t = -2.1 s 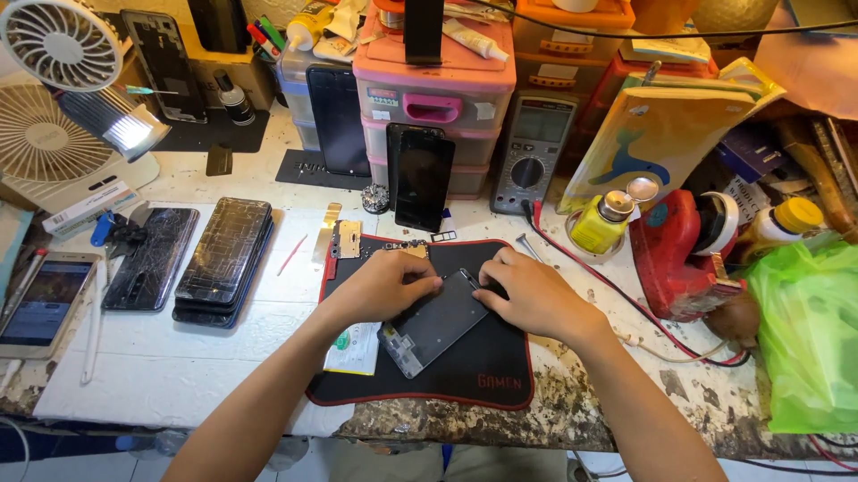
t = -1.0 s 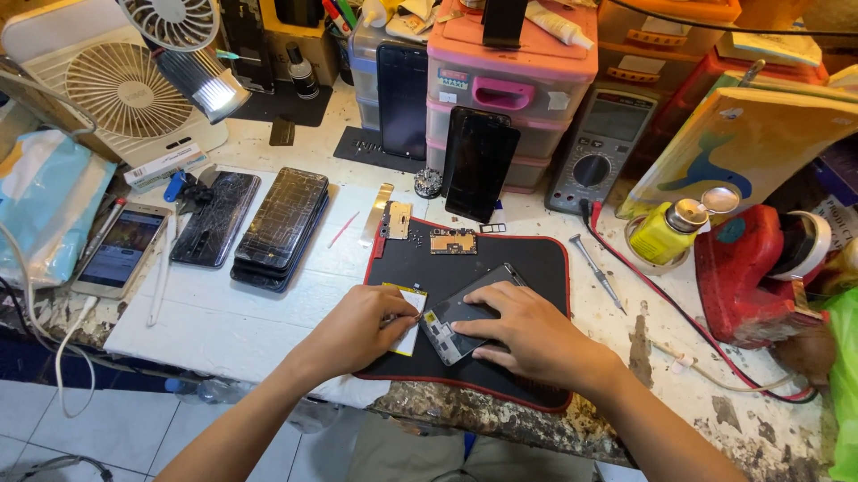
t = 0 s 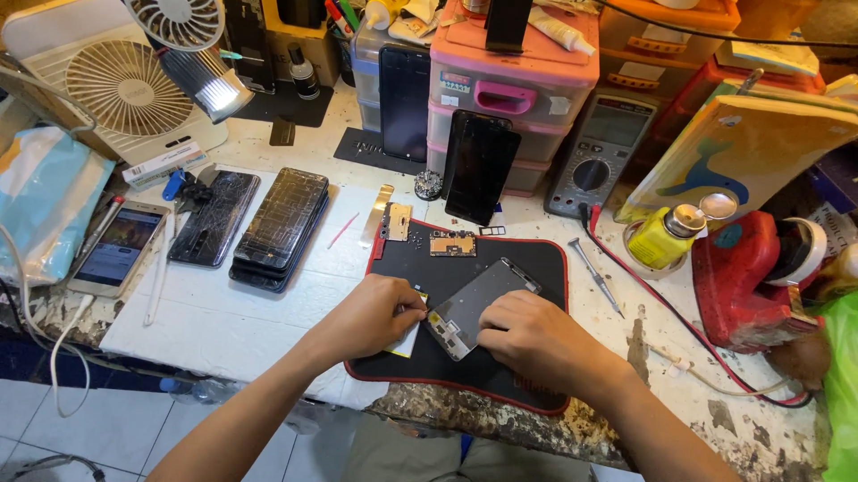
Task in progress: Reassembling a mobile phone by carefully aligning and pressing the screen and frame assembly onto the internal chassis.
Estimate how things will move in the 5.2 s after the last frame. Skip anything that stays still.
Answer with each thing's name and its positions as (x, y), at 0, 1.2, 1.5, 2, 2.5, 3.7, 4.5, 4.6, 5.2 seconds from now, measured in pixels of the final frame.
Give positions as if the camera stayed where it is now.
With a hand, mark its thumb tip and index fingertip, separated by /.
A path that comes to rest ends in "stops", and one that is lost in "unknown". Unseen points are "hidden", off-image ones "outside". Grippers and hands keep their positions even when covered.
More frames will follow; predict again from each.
left hand: (421, 311)/(423, 318) (422, 309)/(422, 313) (425, 310)/(427, 314) (425, 308)/(427, 314) (432, 304)/(432, 309) (426, 294)/(429, 299) (437, 295)/(437, 299) (438, 292)/(438, 297) (469, 275)/(469, 280)
right hand: (482, 333)/(497, 346) (475, 345)/(472, 341) (475, 344)/(473, 341) (474, 344)/(473, 339) (475, 343)/(474, 338) (476, 338)/(471, 334) (475, 340)/(467, 333) (473, 340)/(468, 332) (470, 356)/(461, 330)

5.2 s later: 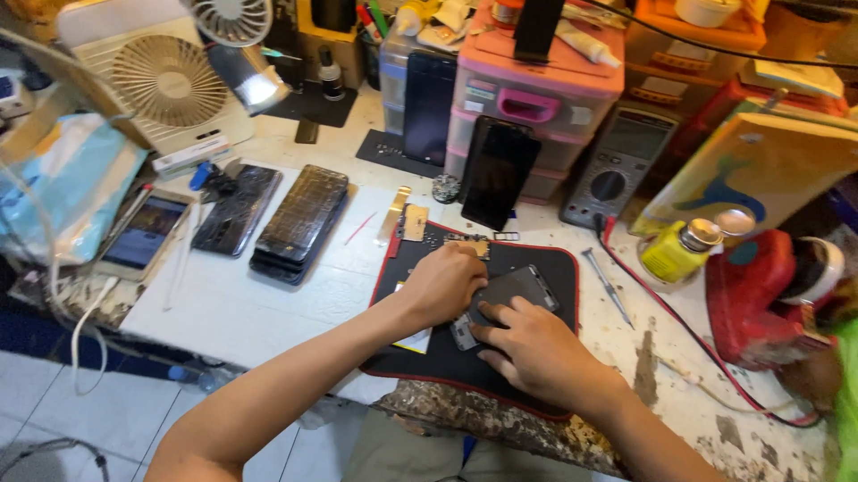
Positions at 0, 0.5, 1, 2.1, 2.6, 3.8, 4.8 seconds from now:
left hand: (481, 279)/(481, 284) (524, 261)/(519, 264) (525, 257)/(522, 264) (521, 284)/(526, 274) (517, 300)/(506, 309) (515, 300)/(502, 309) (512, 301)/(498, 307)
right hand: (479, 358)/(472, 332) (485, 362)/(476, 332) (486, 356)/(474, 331) (567, 257)/(558, 257) (549, 272)/(542, 268) (545, 266)/(541, 272) (546, 264)/(542, 274)

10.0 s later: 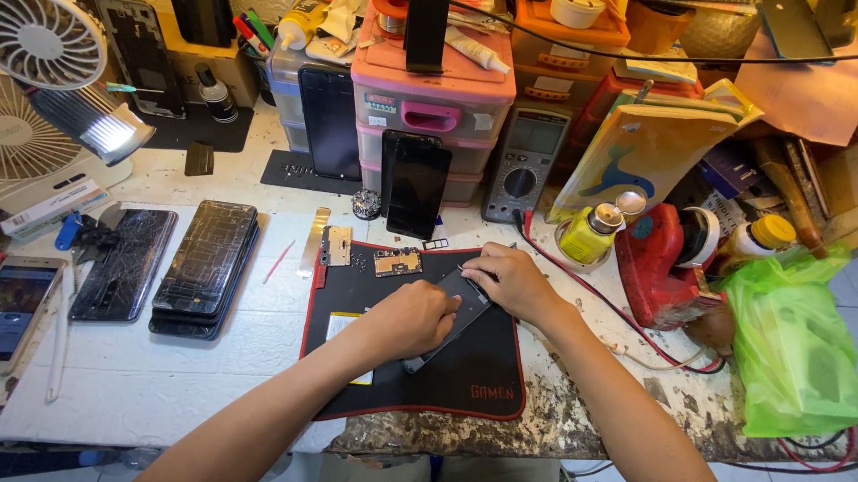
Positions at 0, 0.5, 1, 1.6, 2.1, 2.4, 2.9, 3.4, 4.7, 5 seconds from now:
right hand: (466, 268)/(463, 268) (468, 266)/(462, 266) (468, 266)/(461, 264) (481, 261)/(481, 258) (476, 246)/(477, 246) (466, 265)/(469, 268) (465, 259)/(469, 261) (470, 258)/(473, 261) (477, 283)/(468, 277) (476, 282)/(472, 283)

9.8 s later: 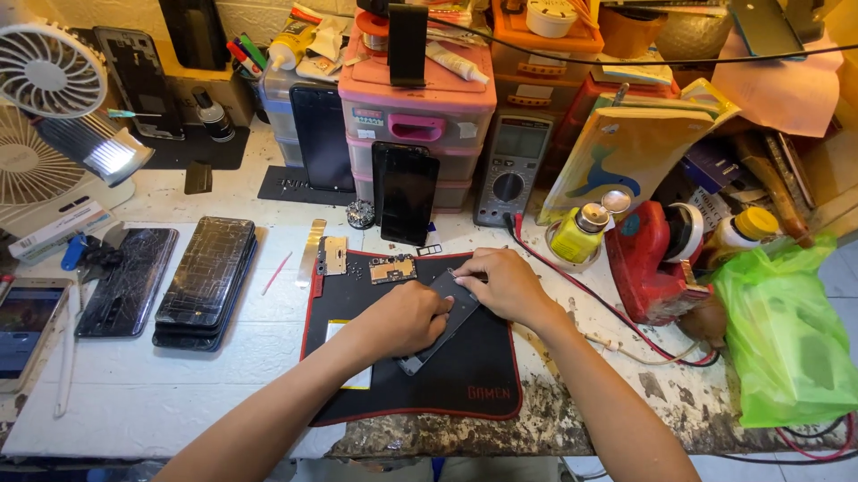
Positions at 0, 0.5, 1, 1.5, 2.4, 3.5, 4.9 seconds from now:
right hand: (461, 277)/(456, 278) (458, 274)/(452, 273) (456, 272)/(450, 272) (480, 254)/(473, 257) (460, 271)/(456, 270) stops

